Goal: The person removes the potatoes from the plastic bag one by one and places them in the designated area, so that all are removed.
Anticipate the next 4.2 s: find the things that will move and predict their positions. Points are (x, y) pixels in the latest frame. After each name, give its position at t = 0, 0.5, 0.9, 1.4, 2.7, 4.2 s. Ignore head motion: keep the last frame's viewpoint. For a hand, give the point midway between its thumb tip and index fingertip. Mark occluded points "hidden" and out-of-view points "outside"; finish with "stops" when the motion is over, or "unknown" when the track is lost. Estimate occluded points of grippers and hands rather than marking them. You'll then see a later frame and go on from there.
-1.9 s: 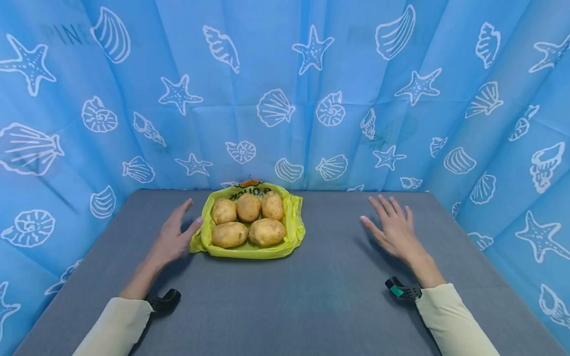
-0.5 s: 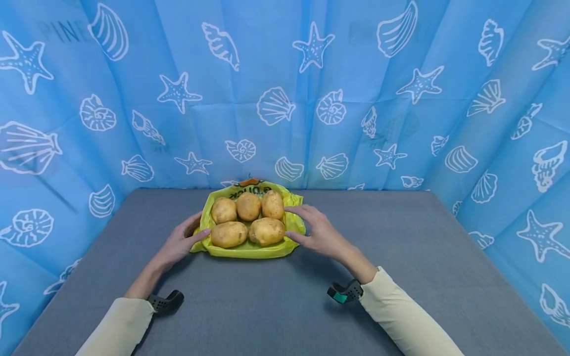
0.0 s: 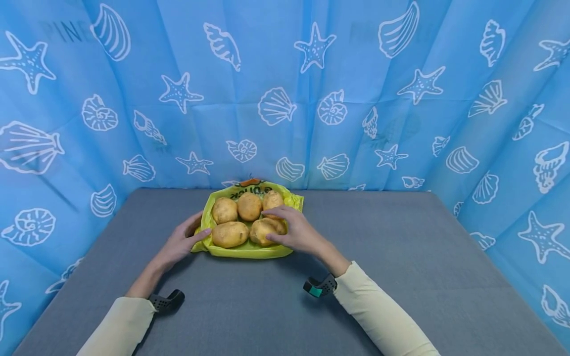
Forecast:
yellow potato: (267, 231) (268, 231) (267, 232) (267, 234) (281, 209) (324, 207)
right hand: (270, 226) (268, 231) (266, 233) (267, 234) (280, 209) (327, 201)

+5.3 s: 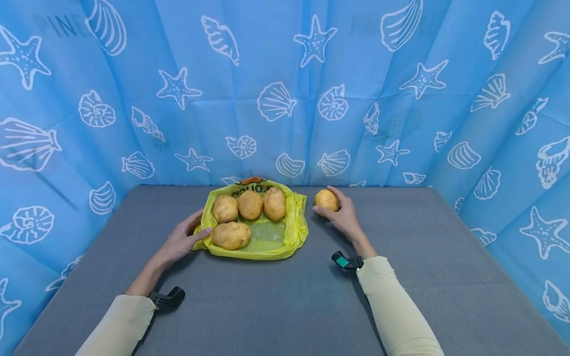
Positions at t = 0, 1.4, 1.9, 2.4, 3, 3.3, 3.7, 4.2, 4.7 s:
yellow potato: (275, 204) (275, 204) (275, 204) (275, 204) (275, 204) (274, 203) (276, 202) (296, 198) (325, 197)
right hand: (327, 197) (327, 187) (300, 192) (276, 197) (273, 203) (273, 203) (276, 201) (296, 196) (326, 194)

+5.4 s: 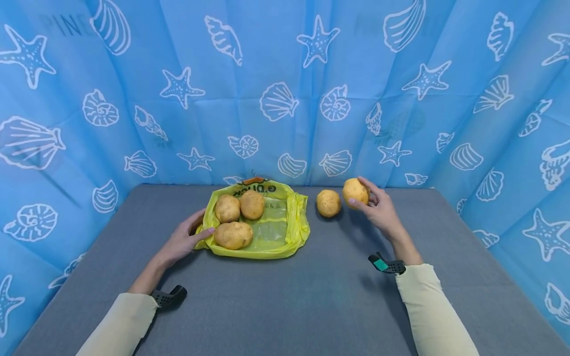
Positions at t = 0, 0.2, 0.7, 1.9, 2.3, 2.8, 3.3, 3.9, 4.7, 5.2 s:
right hand: (360, 188) (361, 192) (359, 199) (363, 195) (368, 189) (349, 188) (305, 187) (265, 189) (252, 199) (254, 198)

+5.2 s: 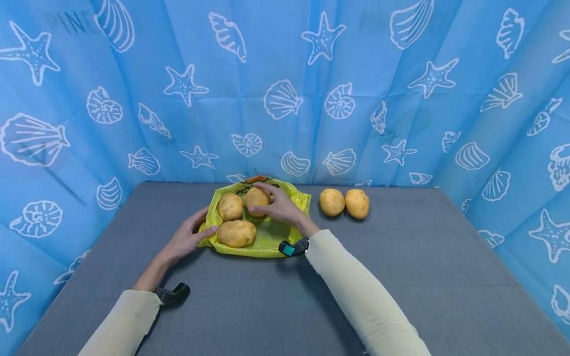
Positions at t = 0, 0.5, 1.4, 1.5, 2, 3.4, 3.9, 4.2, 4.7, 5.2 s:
yellow potato: (258, 201) (273, 194) (334, 190) (342, 188) (363, 184) (383, 202) stops
right hand: (258, 196) (274, 191) (338, 186) (347, 184) (369, 178) (389, 195) (386, 196) (386, 196) (386, 196) (392, 192)

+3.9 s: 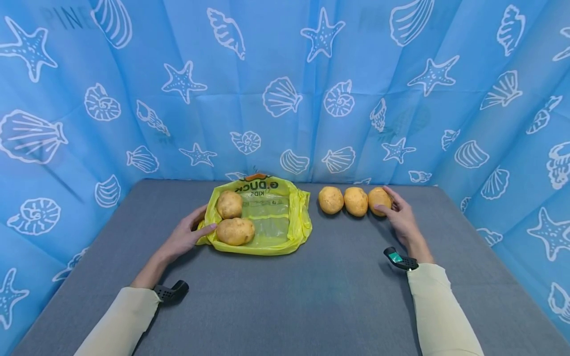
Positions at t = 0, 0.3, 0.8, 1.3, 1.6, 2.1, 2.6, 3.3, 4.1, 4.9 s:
right hand: (385, 194) (385, 194) (385, 194) (391, 190) (392, 185) (375, 179) (346, 185) (297, 201) (244, 222) (240, 230)

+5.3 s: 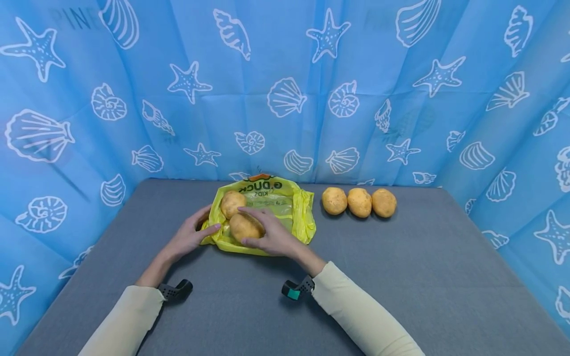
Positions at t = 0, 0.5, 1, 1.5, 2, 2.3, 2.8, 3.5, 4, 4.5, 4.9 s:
yellow potato: (246, 228) (252, 221) (261, 213) (274, 209) (291, 202) (311, 196) (363, 188) (410, 186) (420, 194) (415, 203) (412, 205)
right hand: (245, 225) (247, 219) (261, 211) (276, 207) (291, 201) (313, 194) (365, 183) (413, 180) (425, 186) (421, 197) (419, 201)

